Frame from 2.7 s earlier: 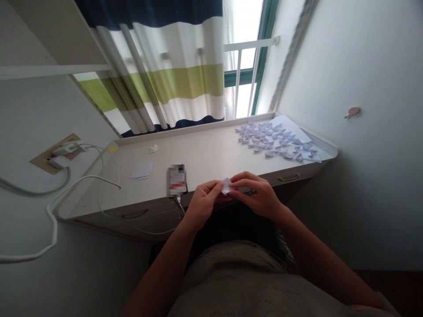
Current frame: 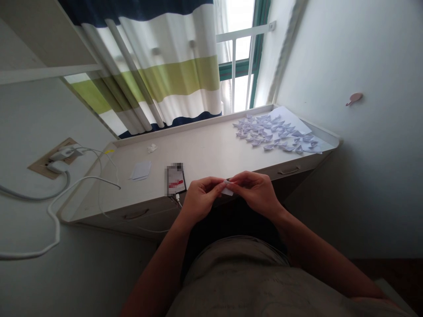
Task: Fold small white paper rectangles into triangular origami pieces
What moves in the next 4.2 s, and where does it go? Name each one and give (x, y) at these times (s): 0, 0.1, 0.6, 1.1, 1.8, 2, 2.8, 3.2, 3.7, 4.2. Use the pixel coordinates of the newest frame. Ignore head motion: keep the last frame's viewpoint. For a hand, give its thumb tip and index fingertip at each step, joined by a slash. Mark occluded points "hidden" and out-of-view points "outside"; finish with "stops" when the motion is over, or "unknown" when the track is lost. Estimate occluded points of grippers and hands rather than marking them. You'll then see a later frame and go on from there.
small white origami paper: (227, 188) (227, 188) (229, 177) (224, 187) (225, 192) (226, 191) (226, 181) stops
left hand: (229, 185)/(228, 184) (229, 184)/(227, 184) (228, 179)/(226, 181) (227, 183)/(229, 183) (232, 202)/(238, 190) (233, 198)/(238, 187) (228, 187)/(225, 184) (226, 184)/(223, 184) (228, 181)/(222, 176) (228, 185)/(224, 182)
right hand: (223, 187)/(228, 184) (224, 186)/(226, 179) (231, 176)/(233, 185) (227, 194)/(218, 190) (225, 195)/(228, 194) (225, 192)/(229, 192) (231, 184)/(230, 185) (227, 183)/(230, 186) (227, 184)/(229, 178) (227, 179)/(227, 182)

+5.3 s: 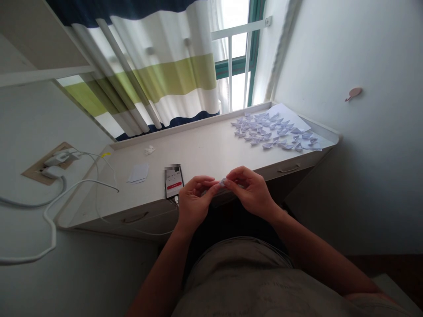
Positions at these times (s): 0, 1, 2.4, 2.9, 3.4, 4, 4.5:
left hand: (222, 186)/(216, 181) (224, 190)/(225, 175) (222, 183)/(221, 177) (229, 188)/(221, 177) (227, 186)/(225, 187) (218, 177)/(218, 178) (223, 189)/(222, 189)
right hand: (223, 183)/(226, 181) (220, 185)/(221, 180) (226, 184)/(215, 184) (220, 185)/(221, 185) (220, 184)/(221, 187) (225, 175)/(226, 181) (228, 174)/(229, 178)

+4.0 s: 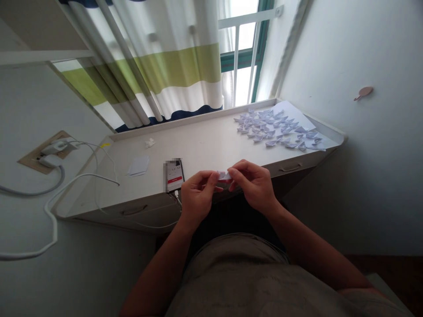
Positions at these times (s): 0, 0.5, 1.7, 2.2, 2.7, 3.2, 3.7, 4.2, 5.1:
small white origami paper: (223, 176) (228, 179) (227, 183) (226, 181) (230, 188) (228, 174) (228, 180) (228, 177) (249, 145)
left hand: (221, 173)/(220, 174) (225, 185)/(224, 185) (228, 188)/(218, 183) (229, 186)/(226, 182) (232, 189)/(227, 197) (228, 177)/(231, 171) (228, 182)/(230, 180) (225, 179)/(228, 180) (245, 144)/(246, 148)
right hand: (228, 170)/(229, 177) (232, 170)/(232, 174) (229, 189)/(237, 184) (226, 185)/(231, 174) (231, 181)/(231, 195) (228, 173)/(225, 167) (227, 182)/(219, 171) (227, 179)/(222, 172) (252, 146)/(249, 146)

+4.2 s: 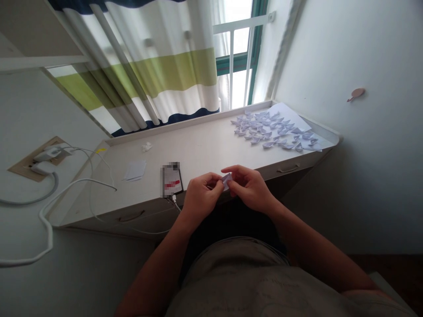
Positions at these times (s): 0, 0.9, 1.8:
small white origami paper: (226, 180) (246, 147) (242, 144)
left hand: (222, 182)/(226, 183) (243, 146)/(243, 150) (241, 140)/(241, 140)
right hand: (225, 182)/(220, 175) (249, 148)/(246, 148) (245, 147)/(244, 145)

